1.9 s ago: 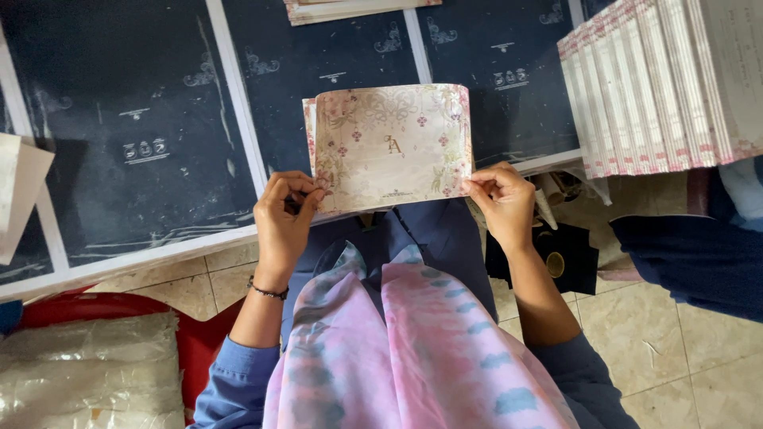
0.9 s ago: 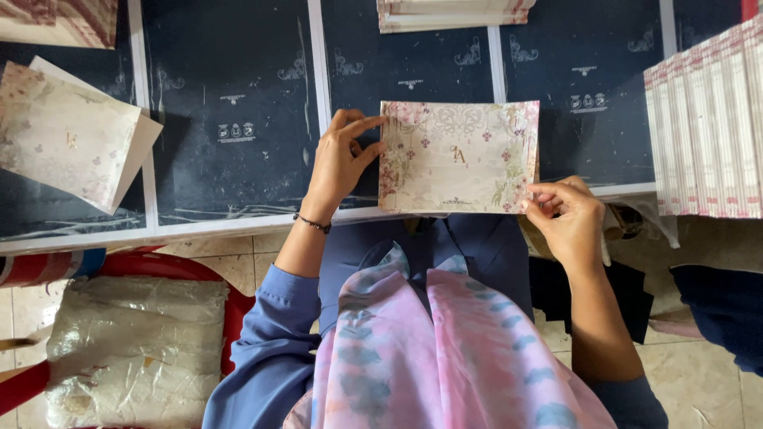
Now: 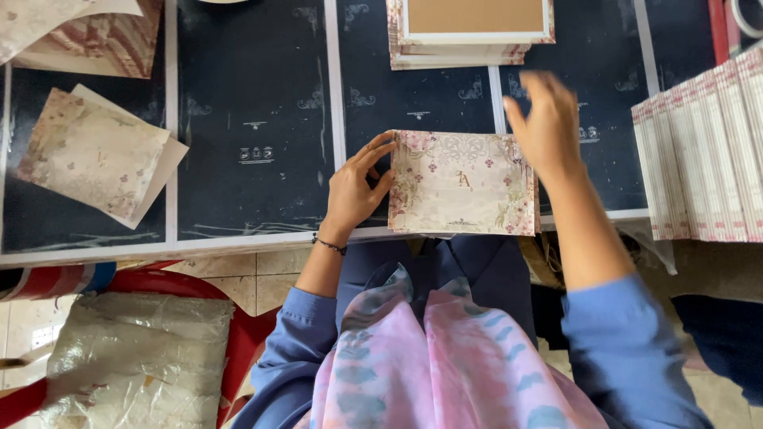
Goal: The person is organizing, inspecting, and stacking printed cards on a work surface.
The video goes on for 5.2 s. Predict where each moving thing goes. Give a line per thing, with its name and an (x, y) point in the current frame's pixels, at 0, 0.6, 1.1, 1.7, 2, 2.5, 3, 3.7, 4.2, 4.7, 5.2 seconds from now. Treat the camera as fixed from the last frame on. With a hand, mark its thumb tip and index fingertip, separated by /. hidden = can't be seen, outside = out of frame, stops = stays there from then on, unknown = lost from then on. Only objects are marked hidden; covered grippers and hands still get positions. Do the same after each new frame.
floral printed sheet: (95, 155) (95, 155) (95, 155) (85, 153) (130, 143) (288, 139) (163, 58) (426, 153) (478, 180) stops
floral printed sheet with white back: (167, 162) (167, 162) (167, 162) (167, 162) (194, 147) (315, 172) (301, 148) stops
brown board with floral border: (476, 12) (508, 59) (461, 187) (463, 184) (463, 184) (463, 184) (463, 184) (463, 184) hidden hidden hidden
left hand: (392, 171)/(394, 144) (384, 176)/(393, 150) (369, 183)/(375, 160) (163, 169)/(149, 161) (178, 168)/(175, 162) (289, 166)/(292, 158) outside/(11, 96) (351, 166)/(377, 161) (396, 207)/(396, 187) (403, 213)/(402, 193) (404, 215)/(402, 196)
right hand: (507, 98)/(520, 76) (580, 80)/(568, 60) (468, 236)/(468, 219) (472, 234)/(486, 208) (471, 219)/(477, 196) (347, 201)/(340, 193) (348, 185)/(344, 188) (482, 208)/(492, 202) (553, 226)/(556, 220) (551, 224)/(553, 221) (547, 222)/(551, 219)

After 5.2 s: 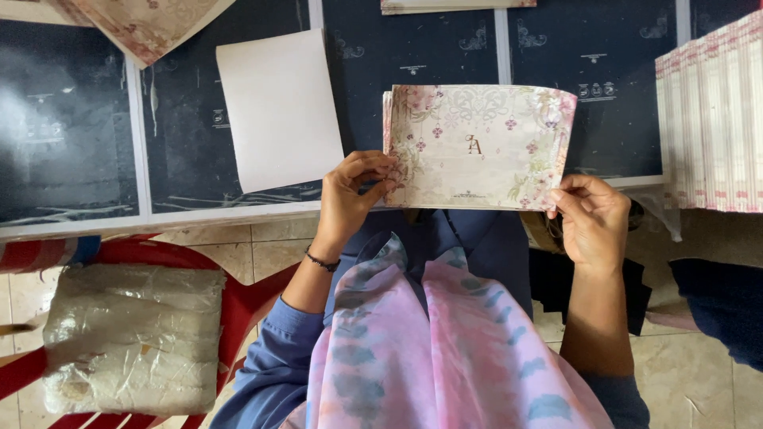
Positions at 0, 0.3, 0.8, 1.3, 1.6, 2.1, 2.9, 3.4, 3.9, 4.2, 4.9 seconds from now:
brown board with floral border: outside outside outside outside outside outside outside outside outside outside (454, 158)
left hand: (396, 184)/(394, 163) (398, 182)/(393, 158) (397, 182)/(392, 157) (398, 186)/(392, 156) (397, 184)/(390, 156) (389, 141)/(392, 124) (388, 142)/(394, 120) (383, 141)/(389, 122) (379, 167)/(385, 159) (382, 166)/(387, 152) (318, 169)/(330, 159)
right hand: (553, 191)/(557, 188) (545, 191)/(554, 185) (540, 187)/(549, 184) (541, 191)/(547, 180) (541, 192)/(546, 176) (540, 193)/(543, 176) (488, 160)/(520, 102) (522, 91)/(536, 62) unknown

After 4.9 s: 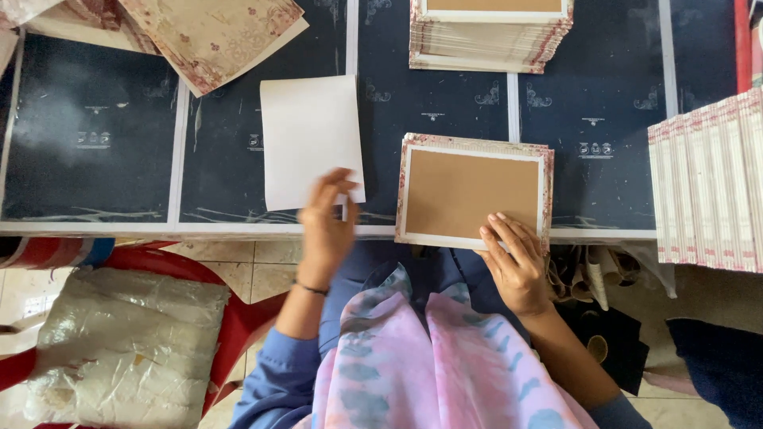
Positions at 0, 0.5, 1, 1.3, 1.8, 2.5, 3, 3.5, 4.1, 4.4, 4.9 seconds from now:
floral printed sheet with white back: (311, 143) (320, 135) (351, 110) (349, 184) (404, 215) (429, 171) (489, 189) (483, 193) (477, 190) stops
left hand: (343, 196)/(356, 188) (263, 201)/(272, 179) (291, 121)/(284, 123) (315, 97)/(307, 109) (414, 143)/(393, 153) (361, 180)/(346, 177) (404, 207)/(394, 209) stops
right hand: (476, 244)/(480, 229) (467, 241)/(486, 225) (477, 240)/(493, 220) (509, 211)/(527, 188) (520, 201)/(534, 201) (470, 237)/(476, 230) (565, 241)/(568, 230) (552, 235)/(557, 228) (542, 232)/(557, 222) (537, 228)/(552, 219) (534, 231)/(549, 223)

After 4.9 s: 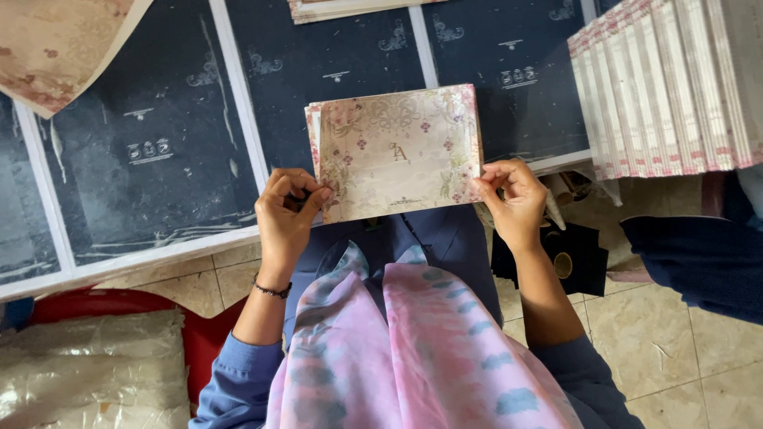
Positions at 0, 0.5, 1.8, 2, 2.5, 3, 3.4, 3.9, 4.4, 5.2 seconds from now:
brown board with floral border: outside outside outside outside outside outside (369, 167) (366, 175) (315, 212) (315, 212)
floral printed sheet: (54, 42) (54, 42) (54, 42) (54, 42) (54, 42) (54, 42) (54, 42) (54, 42) (54, 42) (145, 129)
floral printed sheet with white back: (129, 20) (129, 20) (129, 20) (129, 20) (129, 20) (129, 20) (129, 20) (129, 20) (129, 20) (162, 59)
left hand: (331, 188)/(318, 190) (328, 188)/(316, 176) (322, 160)/(318, 132) (321, 158)/(315, 130) (316, 157)/(313, 127) (306, 156)/(302, 128) (297, 155)/(301, 129) (322, 151)/(303, 126) outside/(3, 75) (218, 174)/(210, 169)
right hand: (472, 180)/(485, 167) (472, 178)/(478, 170) (422, 162)/(445, 103) (422, 167)/(443, 103) outside outside (411, 207)/(410, 200) (434, 212)/(493, 140) (503, 194)/(542, 148) (461, 190)/(466, 153)

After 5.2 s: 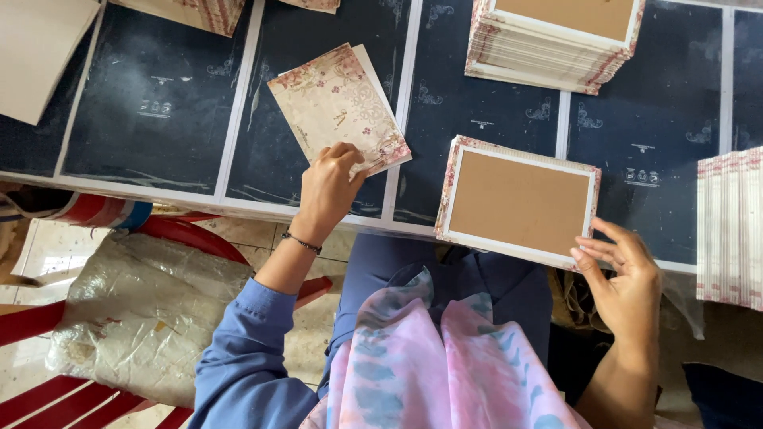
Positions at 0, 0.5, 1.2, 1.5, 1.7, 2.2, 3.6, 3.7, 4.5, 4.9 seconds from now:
floral printed sheet: (337, 116) (336, 119) (264, 76) (213, 84) (332, 133) (508, 155) (531, 203) stops
floral printed sheet with white back: (370, 72) (372, 73) (343, 114) (343, 123) (346, 117) stops
left hand: (365, 168)/(360, 162) (400, 154)/(394, 152) (207, 65)/(211, 78) (145, 66)/(136, 75) (283, 114)/(283, 104) (475, 164)/(469, 126) (447, 211)/(442, 211) (449, 211)/(443, 211) (449, 214)/(439, 211) (447, 213)/(453, 196)
right hand: (577, 253)/(594, 223) (533, 237)/(545, 209) (400, 169)/(395, 164) (391, 159)/(394, 153) (417, 180)/(439, 148) (566, 213)/(576, 213) (589, 249)/(600, 249) (588, 248)/(600, 248) (573, 245)/(593, 243) (572, 246)/(584, 234)

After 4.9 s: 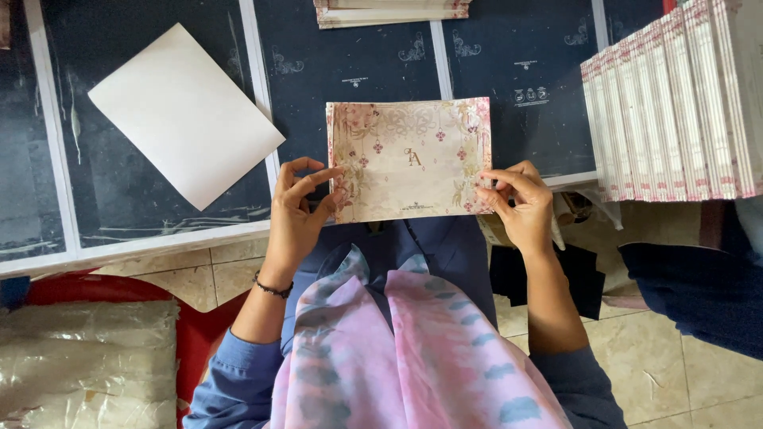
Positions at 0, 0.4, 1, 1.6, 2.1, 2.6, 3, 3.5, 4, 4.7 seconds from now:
floral printed sheet with white back: (186, 116) (186, 116) (186, 116) (186, 116) (186, 116) (186, 116) (186, 116) (186, 116) (186, 116) (163, 76)
brown board with floral border: outside outside outside outside outside outside outside (422, 44) (396, 166) (400, 163)
left hand: (339, 193)/(338, 172) (341, 192)/(336, 166) (338, 170)/(334, 145) (334, 170)/(335, 138) (333, 172)/(335, 139) (329, 166)/(333, 133) (327, 167)/(328, 137) (324, 159)/(329, 132) (244, 174)/(250, 159) (92, 124)/(79, 123)
right hand: (476, 188)/(484, 172) (476, 189)/(483, 172) (478, 194)/(485, 174) (449, 161)/(466, 111) (442, 171)/(462, 113) (446, 70)/(459, 65) outside (520, 63)/(511, 43) (422, 218)/(427, 200) (440, 200)/(440, 186)

